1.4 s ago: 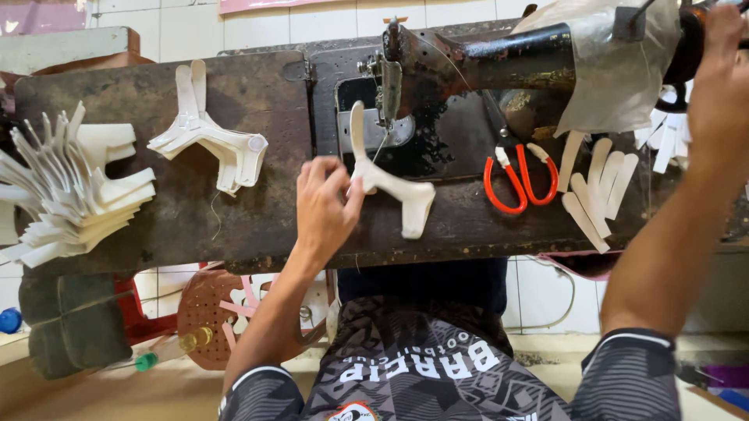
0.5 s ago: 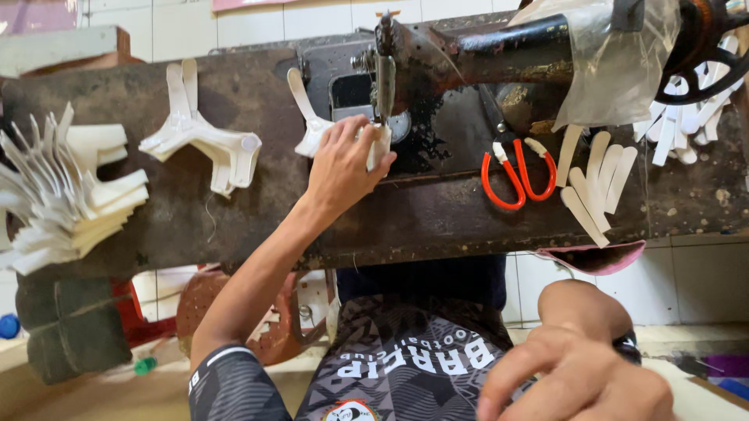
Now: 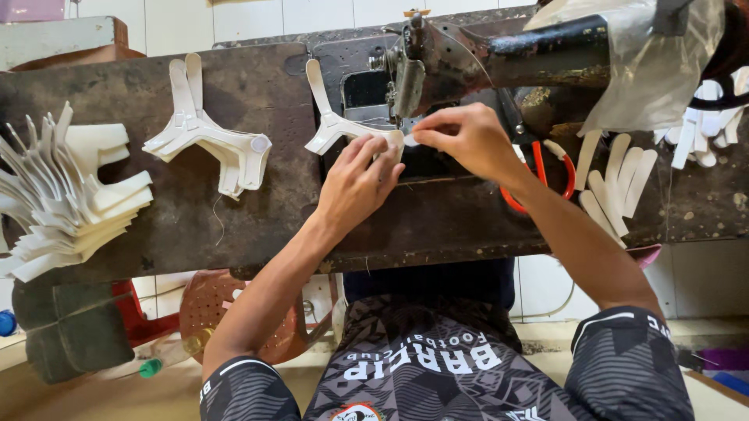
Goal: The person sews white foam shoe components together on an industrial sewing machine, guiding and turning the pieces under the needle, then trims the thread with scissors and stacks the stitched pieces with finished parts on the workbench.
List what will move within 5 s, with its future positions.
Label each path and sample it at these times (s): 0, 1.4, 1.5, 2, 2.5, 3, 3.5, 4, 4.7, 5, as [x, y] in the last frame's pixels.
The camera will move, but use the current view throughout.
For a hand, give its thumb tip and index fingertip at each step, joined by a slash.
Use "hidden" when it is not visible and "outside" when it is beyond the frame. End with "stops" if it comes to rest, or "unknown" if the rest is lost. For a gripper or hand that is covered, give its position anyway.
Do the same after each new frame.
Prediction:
white Y-shaped foam shoe piece with tab: [348, 129] [346, 111] [351, 98] [369, 77] [331, 117] [386, 146] [373, 161] [423, 143] [366, 103] [365, 117]
black sewing machine handwheel: [728, 56] [743, 39] [725, 64] stops
left hand: [399, 169]/[392, 153] [388, 166]/[398, 135] [382, 157]/[394, 132] [366, 152]/[374, 137] [390, 165]/[383, 139] [422, 174]/[389, 137] [370, 145]/[362, 122] [382, 156]/[366, 135] [372, 138]/[375, 115] [371, 145]/[371, 119]
right hand: [422, 138]/[421, 130] [705, 57]/[716, 43] [642, 94]/[648, 76] [424, 68]/[414, 38] [432, 110]/[422, 98] [429, 108]/[418, 92] [393, 183]/[397, 168] [439, 148]/[436, 138] [420, 99]/[418, 65] [421, 107]/[432, 121]

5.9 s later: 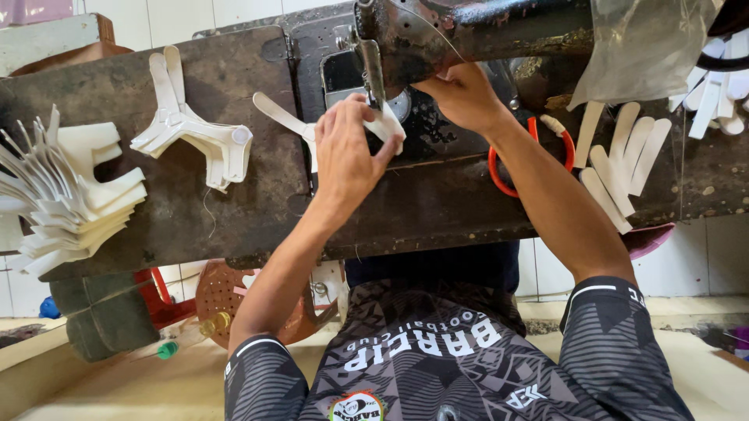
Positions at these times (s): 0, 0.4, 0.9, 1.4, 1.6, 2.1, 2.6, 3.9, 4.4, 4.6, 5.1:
white Y-shaped foam shoe piece with tab: [318, 133] [310, 92] [315, 60] [324, 43] stops
white U-shaped foam shoe piece: hidden hidden hidden hidden hidden [53, 148] [58, 144] [368, 163] [412, 159] [411, 168] [417, 174]
black sewing machine handwheel: [726, 33] [726, 33] [728, 17] hidden hidden hidden hidden [744, 15] stops
left hand: [397, 138]/[369, 113] [378, 128]/[356, 100] [372, 110]/[356, 84] [279, 145]/[247, 124] [275, 125]/[222, 107] [80, 206]/[21, 223] [92, 202]/outside [365, 182]/[356, 157] [397, 186]/[394, 161] [397, 173]/[392, 155] [384, 161]/[381, 153]
right hand: [415, 84]/[417, 86] [423, 97]/[428, 88] outside [582, 89]/[599, 72] [413, 155]/[420, 130] [268, 201]/[253, 172] [116, 136]/[112, 132] [385, 191]/[384, 167] [414, 174]/[416, 163] [421, 172]/[422, 158] [406, 142]/[430, 122]

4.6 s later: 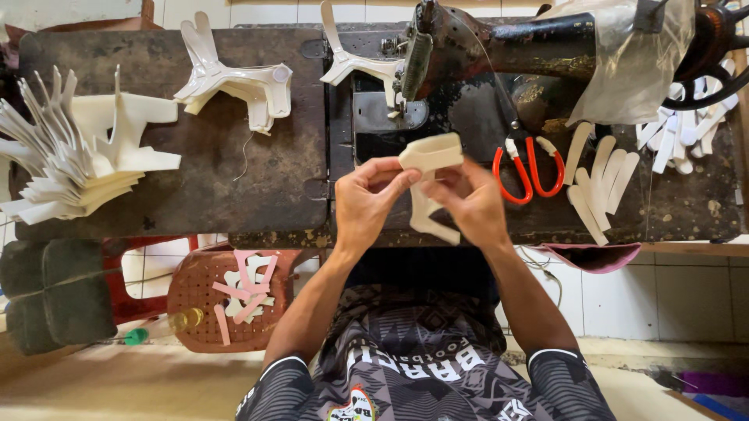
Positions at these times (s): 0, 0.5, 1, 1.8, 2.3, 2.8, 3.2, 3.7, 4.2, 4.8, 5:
white Y-shaped foam shoe piece with tab: [360, 64] [360, 64] [360, 64] [360, 64] [360, 64] [360, 64] [354, 38] [348, 33] [245, 86] [232, 78] [232, 78]
white U-shaped foam shoe piece: [429, 170] [432, 177] [434, 172] [434, 143] [433, 142] [433, 132] [426, 125] [426, 125] [426, 125] [434, 124] [433, 112]
red-handled scissors: [522, 144] [522, 144] [522, 144] [522, 144] [522, 144] [520, 152] [490, 149] [467, 130] [497, 149] [528, 136] [535, 147]
left hand: [413, 176]/[409, 161] [401, 166]/[399, 159] [394, 179]/[404, 163] [399, 151]/[401, 139] [397, 147]/[398, 136] [392, 140]/[398, 127] [375, 70]/[384, 52] [393, 50]/[405, 26] [273, 66]/[268, 58] [410, 138]/[414, 119] [408, 130]/[412, 109]
right hand: [433, 180]/[434, 168] [421, 153]/[443, 139] [413, 148]/[428, 130] [435, 77]/[436, 48] [481, 139]/[491, 107] [514, 180]/[531, 144] [471, 172]/[498, 160] [444, 151]/[476, 132] [477, 155]/[501, 133] [479, 157]/[506, 119] [439, 134]/[451, 105]

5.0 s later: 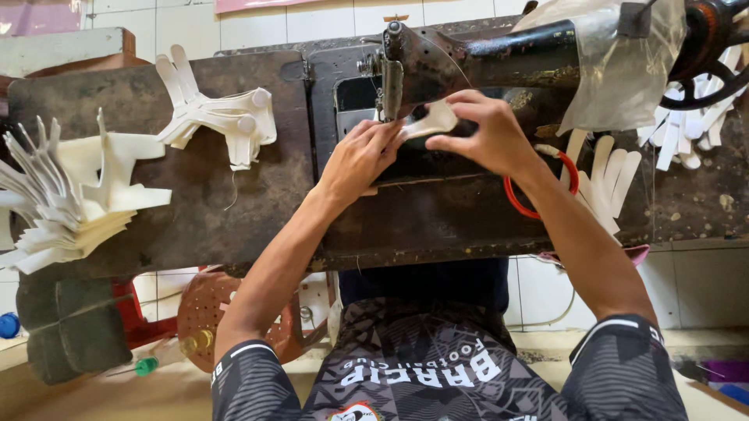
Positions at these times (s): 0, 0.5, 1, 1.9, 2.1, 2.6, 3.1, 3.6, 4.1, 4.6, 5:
white U-shaped foam shoe piece: [421, 125] [423, 121] [432, 127] [418, 145] [417, 144] [407, 154] [400, 155] [394, 151] [396, 146] [400, 139] [392, 139]
left hand: [398, 144]/[400, 123] [402, 141]/[406, 118] [421, 144]/[424, 125] [415, 170]/[421, 143] [414, 170]/[419, 143] [392, 174]/[402, 154] [383, 163]/[389, 148] [394, 184]/[400, 165] [389, 180]/[403, 152] [382, 165]/[400, 142] [374, 155]/[387, 142]
right hand: [429, 147]/[440, 115] [419, 134]/[421, 120] [422, 144]/[427, 135] [431, 113]/[430, 109] [429, 117]/[430, 121] [428, 116]/[437, 126] [417, 190]/[429, 169] [420, 185]/[412, 173] [425, 173]/[420, 161] [425, 166]/[418, 152] [421, 172]/[409, 156]

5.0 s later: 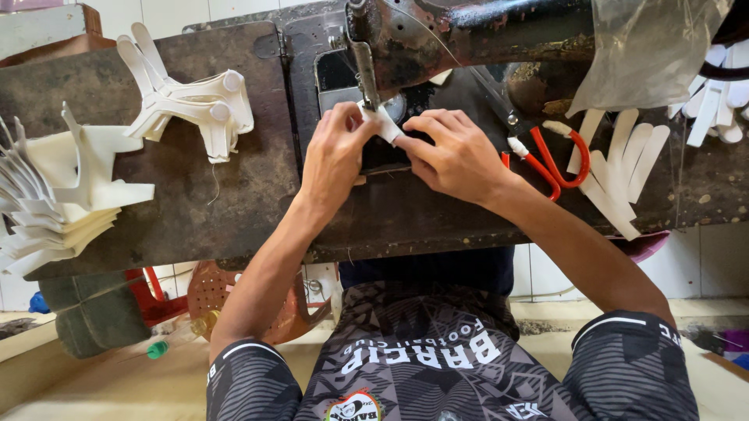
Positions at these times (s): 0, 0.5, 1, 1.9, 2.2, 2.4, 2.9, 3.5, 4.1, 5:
white U-shaped foam shoe piece: [379, 120] [376, 122] [374, 115] [323, 129] [325, 122] [317, 116] [317, 71] [322, 79] [331, 120] [339, 142]
white foam strip with rounded end: hidden hidden hidden [609, 212] [609, 212] [609, 212] [609, 212] [609, 212] [609, 212] [651, 197]
black sewing machine handwheel: [728, 37] [728, 37] [728, 37] [728, 37] [728, 37] [728, 37] [729, 32] [738, 20] [739, 26] [740, 37]
left hand: [363, 137]/[375, 121] [378, 128]/[361, 107] [370, 117]/[361, 83] [385, 141]/[367, 133] [386, 131]/[360, 111] [383, 126]/[355, 104] [369, 116]/[351, 98] [301, 75]/[284, 57] [308, 135]/[259, 95] [565, 210]/[581, 180]
right hand: [413, 155]/[399, 139] [420, 104]/[425, 101] [409, 81]/[401, 72] [405, 83]/[399, 76] [405, 85]/[399, 78] [409, 92]/[413, 94] [719, 25]/[707, 24] [717, 0]/outside [370, 31]/[369, 8] [625, 204]/[646, 193]

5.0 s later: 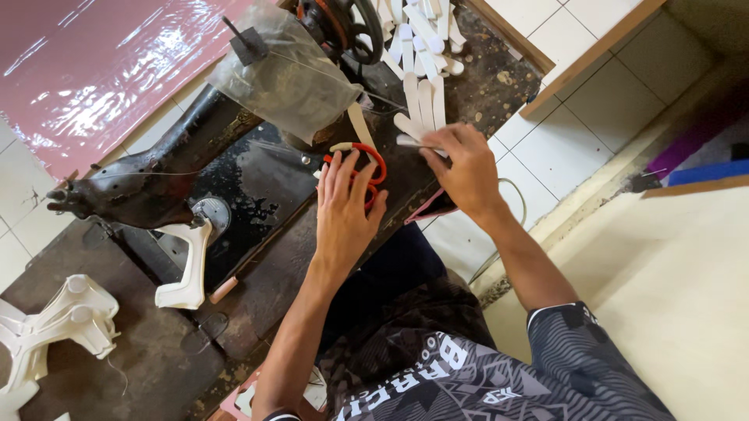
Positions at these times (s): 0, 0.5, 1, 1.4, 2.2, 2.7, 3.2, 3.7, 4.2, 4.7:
white U-shaped foam shoe piece: [193, 267] [193, 267] [193, 267] [193, 267] [193, 267] [177, 234] [190, 233] [186, 228] stops
white foam strip with rounded end: [421, 143] [352, 211] [320, 237] [327, 251] [267, 265] [241, 213] [221, 204] [212, 203] stops
black sewing machine handwheel: [345, 23] [345, 23] [345, 23] [345, 23] [345, 23] [345, 23] [345, 23] [345, 23] [372, 3] [349, 15]
left hand: [384, 190]/[373, 164] [347, 203]/[347, 193] [324, 224]/[323, 219] [329, 231]/[327, 225] [267, 248]/[261, 236] [209, 247]/[192, 234] [221, 248]/[206, 237] [219, 251]/[199, 218] [219, 248]/[201, 215] [210, 245]/[200, 225]
right hand: [423, 155]/[426, 140] [361, 202]/[360, 187] [321, 230]/[318, 221] [323, 232]/[322, 221] [385, 410]/[409, 404] [252, 211]/[252, 205] [226, 199]/[241, 195] [241, 205]/[258, 186] [354, 32]/[363, 21] [167, 146]/[152, 136]

